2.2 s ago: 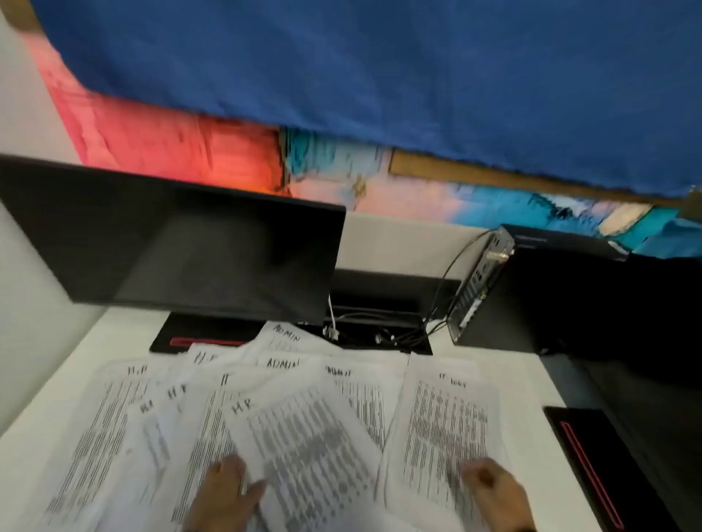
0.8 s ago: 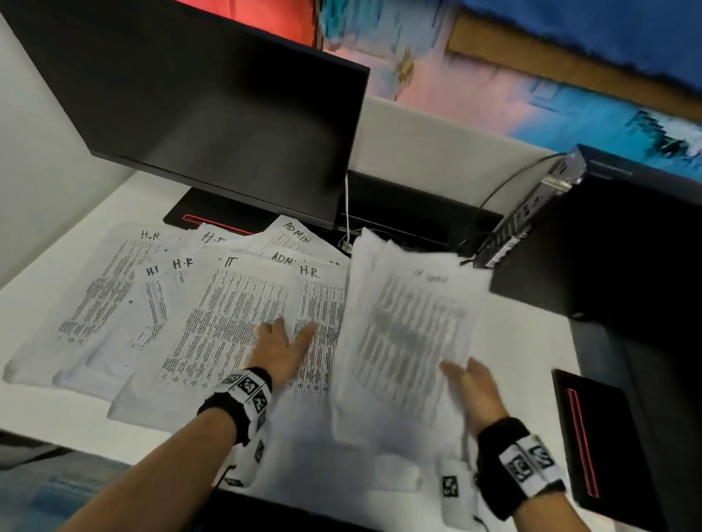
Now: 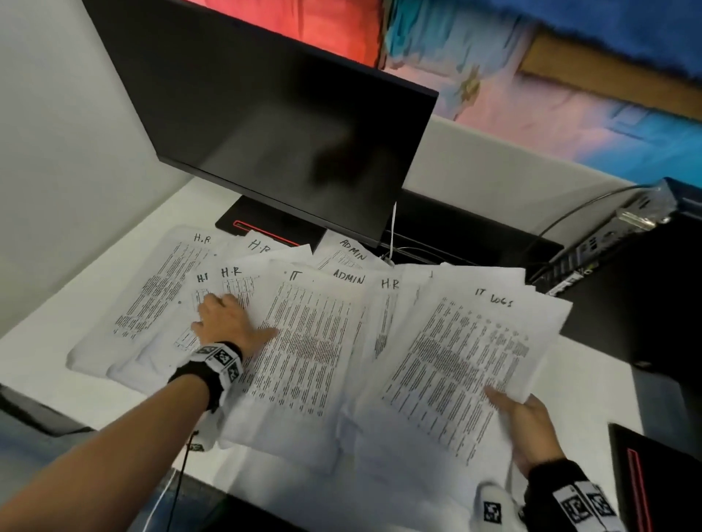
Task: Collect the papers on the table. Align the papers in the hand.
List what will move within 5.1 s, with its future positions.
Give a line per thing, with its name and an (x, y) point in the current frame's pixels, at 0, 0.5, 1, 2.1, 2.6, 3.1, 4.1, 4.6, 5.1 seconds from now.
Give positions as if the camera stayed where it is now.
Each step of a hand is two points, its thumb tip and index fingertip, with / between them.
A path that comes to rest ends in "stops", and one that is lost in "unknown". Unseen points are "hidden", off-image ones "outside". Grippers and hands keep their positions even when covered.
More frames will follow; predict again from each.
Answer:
stack of printed papers: (452, 371) (497, 346) (396, 390) (382, 396) (381, 370) (359, 351) (248, 323) (212, 292) (222, 192)
left hand: (281, 331)/(226, 303) (288, 336)/(274, 331) (331, 350)/(308, 360) (364, 279)/(386, 279) (329, 384)/(293, 396) (226, 326)/(192, 330) (213, 300)/(192, 286) (138, 318)/(163, 281) (124, 191)/(127, 154)
right hand: (479, 385)/(497, 384) (522, 369)/(518, 356) (433, 398)/(437, 392) (434, 397)/(436, 388) (429, 360)/(427, 365) (389, 387)/(407, 382) (268, 333)/(290, 332) (233, 316)/(253, 313) (273, 259)/(289, 222)

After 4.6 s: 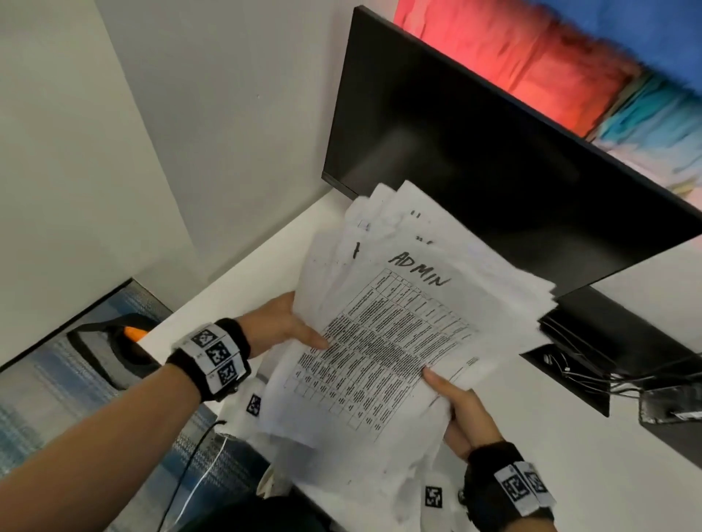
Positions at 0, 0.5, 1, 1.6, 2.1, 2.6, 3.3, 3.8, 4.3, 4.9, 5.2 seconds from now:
stack of printed papers: (389, 340) (473, 269) (432, 299) (464, 286) (428, 312) (439, 328) (444, 317) (450, 322) (463, 329) stops
left hand: (325, 352)/(339, 314) (416, 262)/(395, 213) (407, 254)/(402, 237) (371, 258)/(376, 232) (376, 291)/(370, 276) (376, 231)/(366, 246) (387, 284)/(383, 274) (411, 275)/(397, 260) (405, 236)/(400, 258) (403, 296)/(393, 274) (400, 298)/(387, 268)
right hand: (419, 376)/(408, 364) (486, 337)/(507, 303) (462, 356)/(498, 338) (543, 327)/(556, 304) (483, 359)/(489, 352) (530, 343)/(554, 331) (499, 369)/(525, 343) (505, 365)/(515, 357) (582, 346)/(561, 344) (515, 374)/(526, 354) (511, 375)/(522, 355)

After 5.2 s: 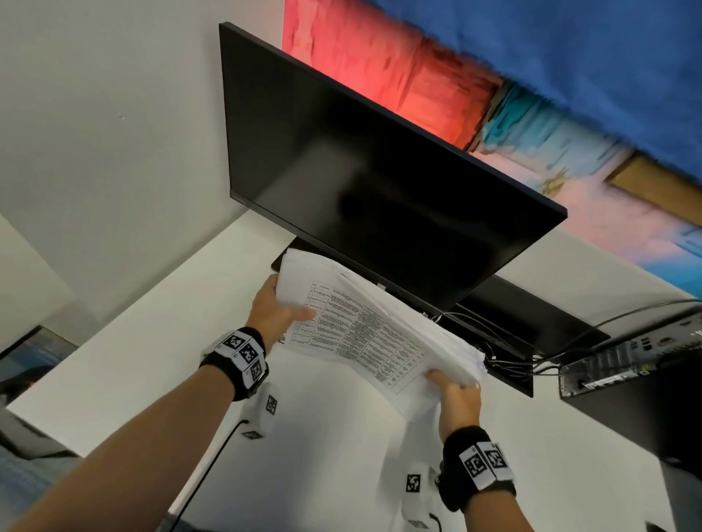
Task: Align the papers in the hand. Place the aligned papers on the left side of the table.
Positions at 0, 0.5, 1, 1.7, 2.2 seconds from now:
stack of printed papers: (378, 335) (386, 319) (387, 288) (347, 296) (189, 341)
left hand: (315, 314)/(301, 284) (333, 284)/(323, 273) (354, 227)/(284, 150) (279, 306)/(269, 306) (151, 312)/(133, 308)
right hand: (430, 375)/(441, 353) (446, 347)/(499, 310) (427, 318)/(419, 302) (363, 346)/(363, 333) (322, 375)/(320, 366)

